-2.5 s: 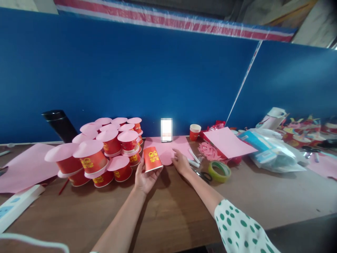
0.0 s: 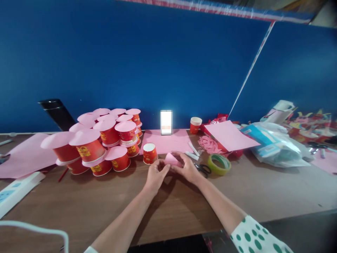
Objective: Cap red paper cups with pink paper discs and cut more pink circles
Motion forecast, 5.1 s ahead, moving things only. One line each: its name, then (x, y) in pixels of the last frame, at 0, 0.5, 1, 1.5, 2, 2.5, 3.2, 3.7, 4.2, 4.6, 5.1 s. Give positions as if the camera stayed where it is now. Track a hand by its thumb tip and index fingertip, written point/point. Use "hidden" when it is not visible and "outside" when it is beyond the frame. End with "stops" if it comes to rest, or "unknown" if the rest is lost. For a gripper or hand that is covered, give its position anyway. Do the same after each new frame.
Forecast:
pink paper disc: (172, 160) (175, 169) (171, 165) (169, 168) (169, 166) (168, 168) (170, 169) (170, 171) stops
black-handled scissors: (201, 168) (201, 168) (201, 168) (201, 168) (196, 164) (189, 161) (188, 169) (186, 170) stops
right hand: (171, 167)/(172, 152) (176, 166)/(174, 161) (175, 164)/(178, 163) (199, 156)/(199, 155) (207, 170)/(201, 167) (190, 168)/(186, 159) (185, 175)/(180, 168) (186, 177)/(181, 174) stops

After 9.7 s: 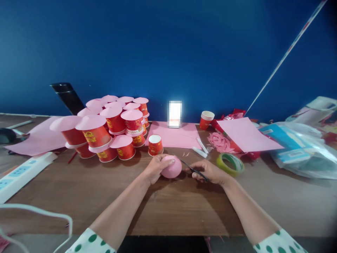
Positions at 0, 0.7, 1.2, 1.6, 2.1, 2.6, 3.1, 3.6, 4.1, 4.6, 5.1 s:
pink paper disc: (171, 167) (171, 167) (170, 168) (171, 168) (170, 169) (170, 168) (175, 164) (175, 170) (178, 170) (174, 173) (174, 173)
black-handled scissors: (192, 169) (192, 169) (192, 169) (192, 170) (192, 169) (192, 168) (195, 158) (192, 159) (192, 158) (191, 159) (192, 155)
left hand: (175, 160)/(175, 159) (175, 160)/(175, 160) (175, 161)/(175, 160) (175, 161)/(175, 160) (175, 162)/(175, 161) (175, 161)/(174, 161) (174, 160)/(171, 160) (175, 165)/(173, 164) (176, 168)/(174, 166) (176, 168)/(175, 163) (176, 167)/(175, 162)
right hand: (192, 175)/(186, 171) (192, 176)/(186, 172) (193, 176)/(187, 172) (193, 176)/(187, 173) (193, 176)/(187, 173) (193, 175)/(187, 171) (192, 164)/(192, 154) (197, 165)/(195, 157) (196, 164)/(196, 153) (195, 165)/(195, 161) (196, 161)/(196, 157)

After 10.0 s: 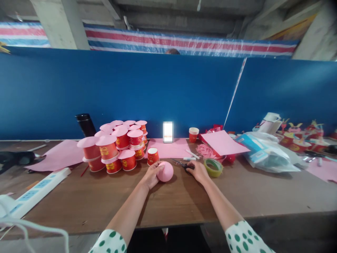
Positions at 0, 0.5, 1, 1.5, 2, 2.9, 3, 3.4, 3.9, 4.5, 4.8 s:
red paper cup: (153, 157) (153, 157) (153, 157) (153, 157) (153, 157) (153, 157) (153, 157) (153, 157) (153, 156) (158, 161) (159, 164)
pink paper disc: (165, 171) (165, 172) (165, 171) (165, 172) (165, 172) (167, 167) (170, 162) (173, 160) (171, 165) (172, 163) (176, 159)
left hand: (164, 166)/(165, 163) (164, 165)/(164, 163) (164, 166)/(165, 163) (164, 165)/(164, 163) (164, 165)/(164, 163) (165, 164)/(165, 162) (165, 163)/(165, 161) (155, 166)/(149, 161) (159, 160)/(145, 151) (163, 166)/(150, 154) (162, 172)/(150, 157)
right hand: (187, 169)/(187, 166) (187, 169)/(186, 165) (187, 167)/(186, 164) (187, 168)/(186, 165) (187, 167)/(186, 166) (172, 164)/(172, 160) (175, 160)/(175, 157) (179, 159)/(179, 155) (177, 161)/(175, 158) (179, 160)/(177, 157) (181, 157)/(181, 154)

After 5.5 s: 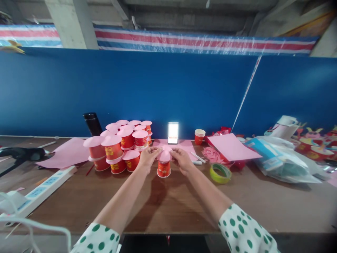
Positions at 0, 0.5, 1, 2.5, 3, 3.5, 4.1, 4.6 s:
pink paper disc: (165, 154) (164, 157) (164, 159) (161, 161) stops
right hand: (170, 151)/(171, 150) (168, 154)/(171, 152) (169, 155)/(171, 153) (163, 171)/(161, 157) (164, 168)/(157, 160) (165, 169)/(157, 161) (161, 173)/(156, 161) (161, 173)/(157, 161)

